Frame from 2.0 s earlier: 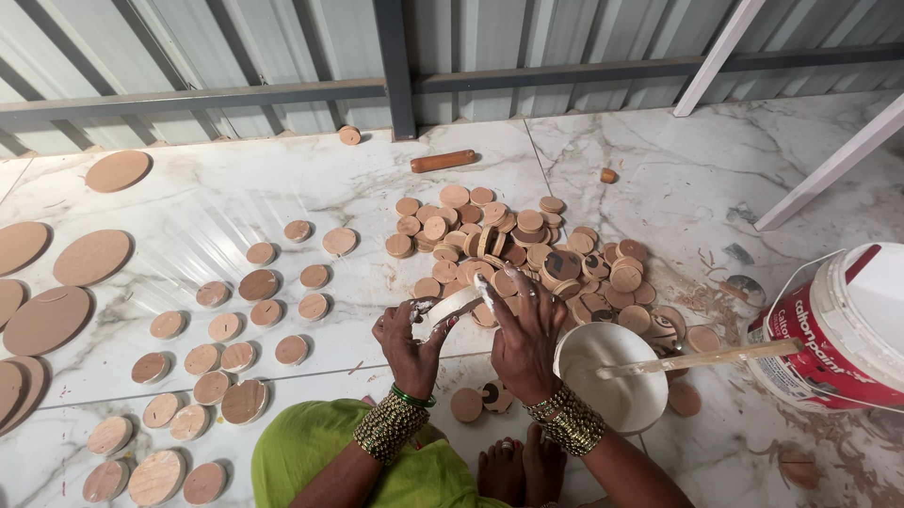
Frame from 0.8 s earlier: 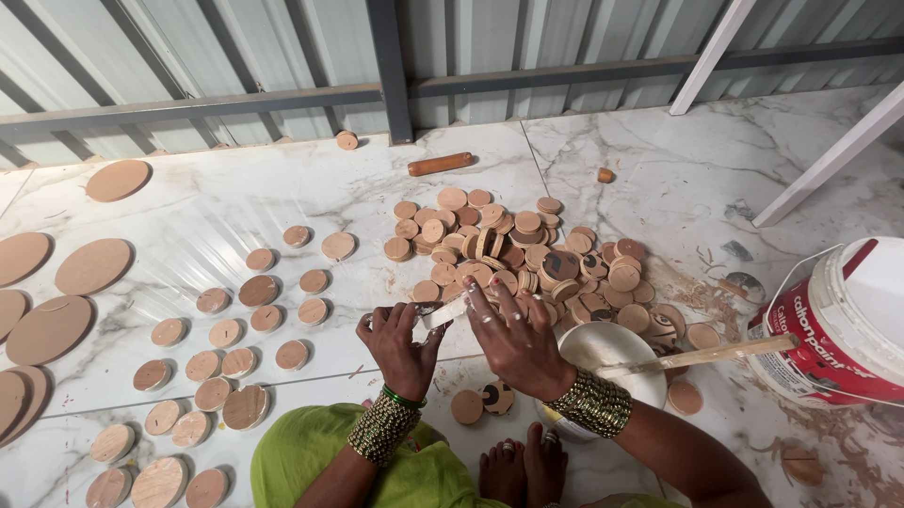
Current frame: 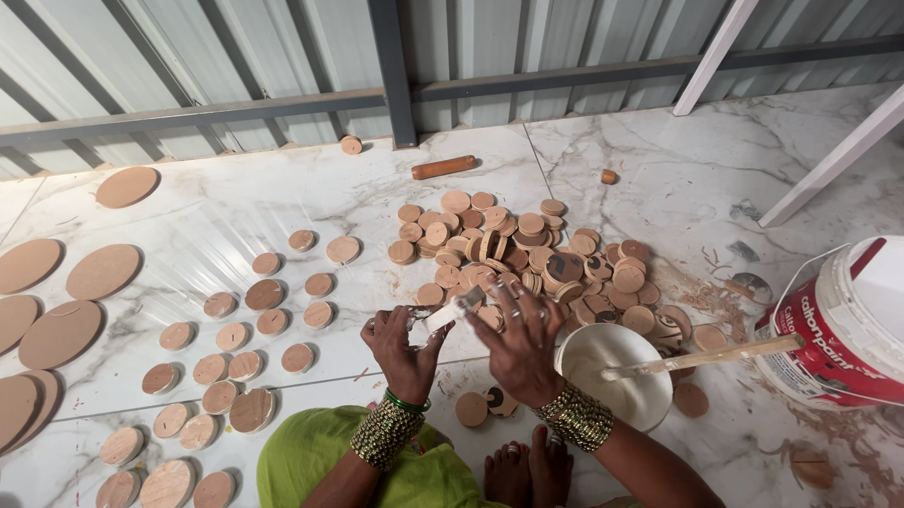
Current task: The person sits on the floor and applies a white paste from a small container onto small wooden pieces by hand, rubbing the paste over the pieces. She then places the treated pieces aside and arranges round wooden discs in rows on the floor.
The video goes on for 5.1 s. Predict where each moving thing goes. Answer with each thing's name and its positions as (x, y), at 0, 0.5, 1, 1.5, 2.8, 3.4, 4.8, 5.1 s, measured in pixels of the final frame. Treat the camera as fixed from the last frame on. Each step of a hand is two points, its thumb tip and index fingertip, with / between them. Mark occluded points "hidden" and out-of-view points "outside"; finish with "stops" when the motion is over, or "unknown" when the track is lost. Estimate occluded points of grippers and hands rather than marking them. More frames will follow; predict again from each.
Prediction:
thick wooden disc with white-coated rim: (451, 312) (444, 313) (456, 311) (459, 315) (457, 317) (460, 310) (476, 328) (460, 333)
left hand: (444, 331)/(414, 310) (448, 328)/(417, 312) (444, 325)/(435, 311) (444, 326)/(444, 310) (447, 325)/(439, 317) (451, 327)/(436, 314) (460, 344)/(443, 320) (444, 353)/(420, 326)
right hand: (499, 321)/(462, 301) (505, 332)/(467, 298) (517, 296)/(482, 275) (539, 269)/(498, 265) (473, 325)/(467, 287) (536, 308)/(491, 284) (500, 336)/(504, 288) (594, 358)/(588, 337)

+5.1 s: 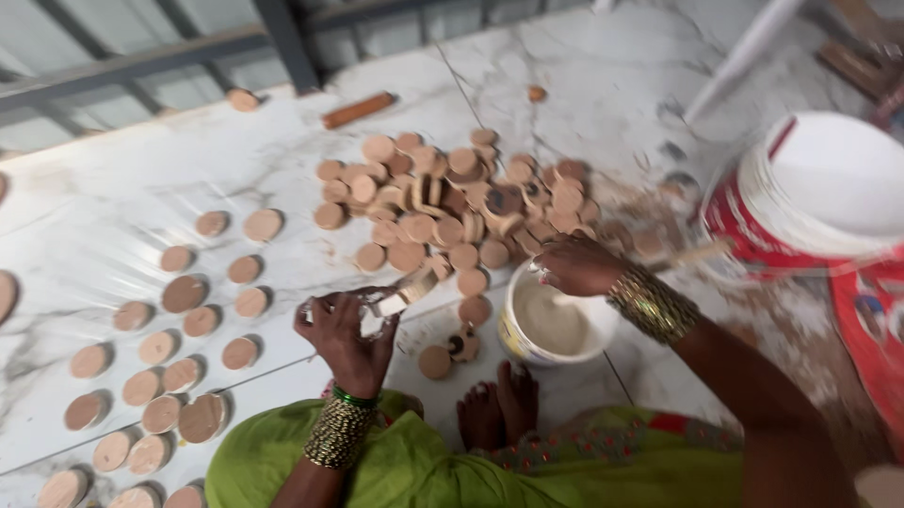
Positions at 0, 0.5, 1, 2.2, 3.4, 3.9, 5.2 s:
thick wooden disc with white-coated rim: (407, 294) (419, 307) (439, 296) (462, 312) (460, 310) (455, 311) (440, 320)
left hand: (394, 317)/(362, 297) (404, 333)/(377, 306) (429, 318)/(402, 298) (457, 328)/(437, 301) (448, 323)/(422, 295) (446, 326)/(420, 298) (429, 338)/(417, 312)
right hand: (546, 286)/(537, 266) (526, 329)/(518, 321) (554, 268)/(547, 268) (471, 314)/(465, 309) (475, 293)/(461, 293) (486, 270)/(477, 257) (553, 289)/(541, 294)

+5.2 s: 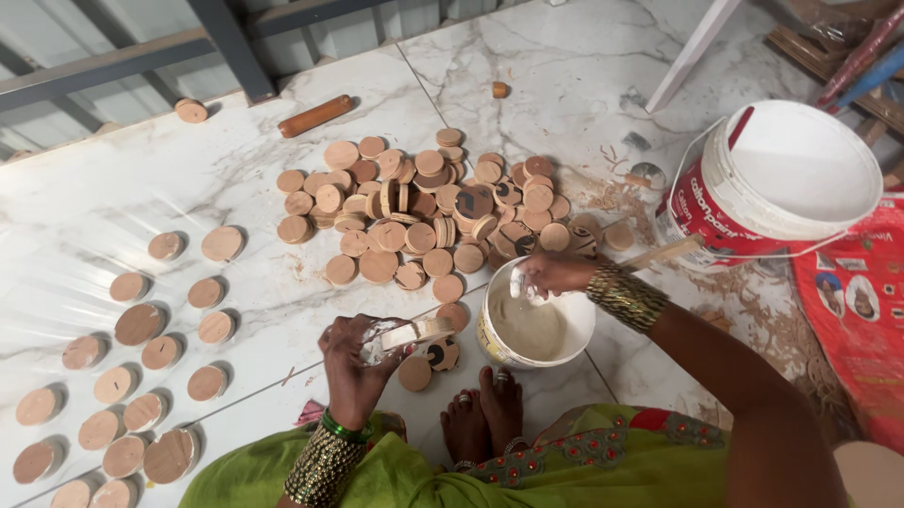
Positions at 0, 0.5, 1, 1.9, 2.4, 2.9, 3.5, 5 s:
thick wooden disc with white-coated rim: (417, 333) (440, 332) (450, 341) (442, 330) (433, 319) (426, 317) (421, 331) (389, 334)
left hand: (407, 352)/(392, 327) (425, 349)/(407, 321) (439, 351)/(416, 323) (431, 344)/(404, 318) (427, 334)/(396, 309) (425, 332)/(393, 310) (418, 345)/(411, 319) (393, 340)/(347, 303)
right hand: (530, 288)/(518, 294) (476, 299)/(443, 298) (459, 314)/(445, 322) (457, 304)/(444, 303) (471, 314)/(449, 311) (465, 321)/(438, 306) (462, 332)/(441, 331) (431, 343)/(404, 332)

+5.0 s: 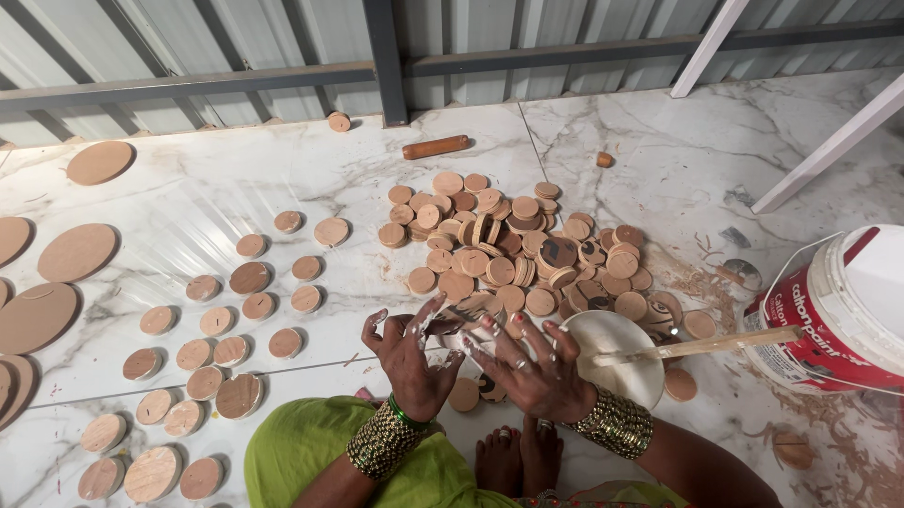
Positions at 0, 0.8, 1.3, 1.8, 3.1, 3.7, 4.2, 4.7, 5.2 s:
thick wooden disc with white-coated rim: (460, 340) (465, 323) (469, 324) (489, 327) (477, 323) (464, 314) (477, 318) stops
left hand: (461, 348)/(436, 299) (457, 342)/(429, 308) (455, 346)/(423, 309) (471, 345)/(457, 312) (472, 340)/(447, 320) (461, 329)/(439, 313) (475, 337)/(444, 319) (468, 339)/(440, 314) (467, 344)/(446, 320)
right hand: (495, 361)/(474, 343) (531, 320)/(513, 286) (526, 320)/(529, 272) (516, 332)/(535, 274) (486, 370)/(475, 357) (517, 377)/(493, 343) (506, 370)/(491, 333) (496, 388)/(476, 340) (503, 375)/(485, 335)

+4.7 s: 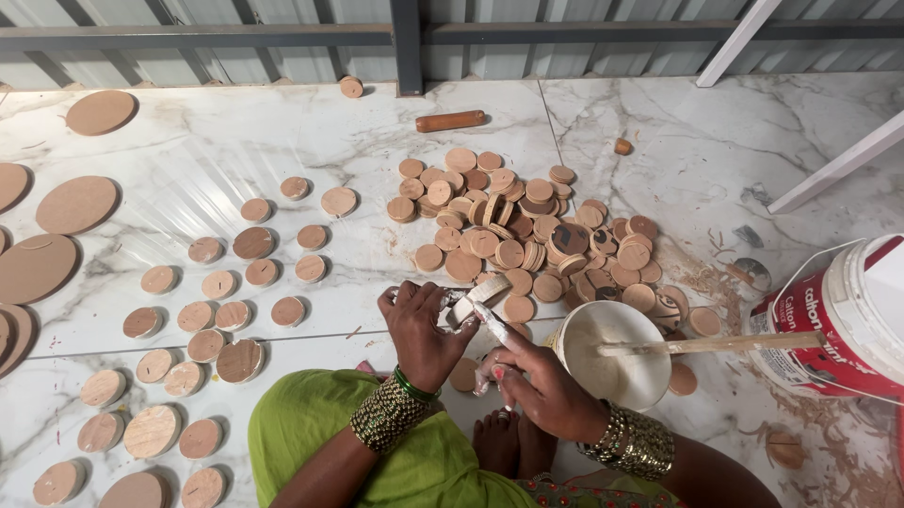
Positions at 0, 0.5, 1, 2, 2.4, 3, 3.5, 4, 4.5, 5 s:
thick wooden disc with white-coated rim: (482, 298) (484, 302) (468, 312) (495, 318) (509, 344) (515, 359) (503, 326) (488, 311) (484, 306) (479, 305)
left hand: (475, 321)/(449, 294) (474, 326)/(455, 302) (457, 337)/(437, 304) (484, 338)/(460, 309) (499, 348)/(475, 310) (508, 360)/(497, 341) (498, 344)/(471, 311) (485, 329)/(451, 302) (479, 325)/(453, 298) (475, 324)/(445, 298)
right hand: (501, 373)/(484, 323) (510, 361)/(494, 319) (577, 347)/(570, 341) (618, 328)/(602, 328) (566, 321)/(527, 315) (539, 318)/(509, 316) (547, 315)/(517, 295) (557, 332)/(529, 295) (545, 332)/(533, 285) (543, 329)/(531, 288)

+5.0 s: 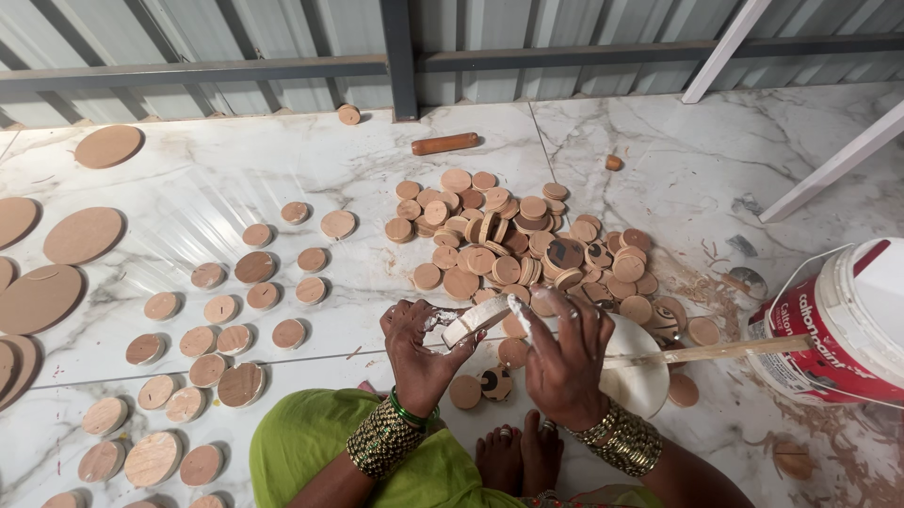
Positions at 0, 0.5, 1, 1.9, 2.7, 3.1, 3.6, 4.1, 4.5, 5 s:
thick wooden disc with white-coated rim: (476, 320) (477, 324) (476, 321) (491, 320) (475, 338) (467, 317) (496, 305) (500, 268) stops
left hand: (473, 339)/(443, 315) (471, 346)/(445, 317) (470, 344)/(441, 318) (479, 337)/(462, 310) (460, 355)/(444, 323) (456, 331)/(441, 306) (489, 318)/(469, 293) (497, 287)/(470, 270) (493, 286)/(473, 269) (488, 291)/(464, 270)
right hand: (539, 341)/(526, 301) (523, 342)/(513, 307) (545, 331)/(520, 281) (517, 325)/(542, 267) (568, 364)/(565, 356) (554, 372)/(551, 371) (611, 354)/(600, 357) (552, 294)/(537, 257) (522, 289)/(508, 266) (523, 296)/(504, 263)

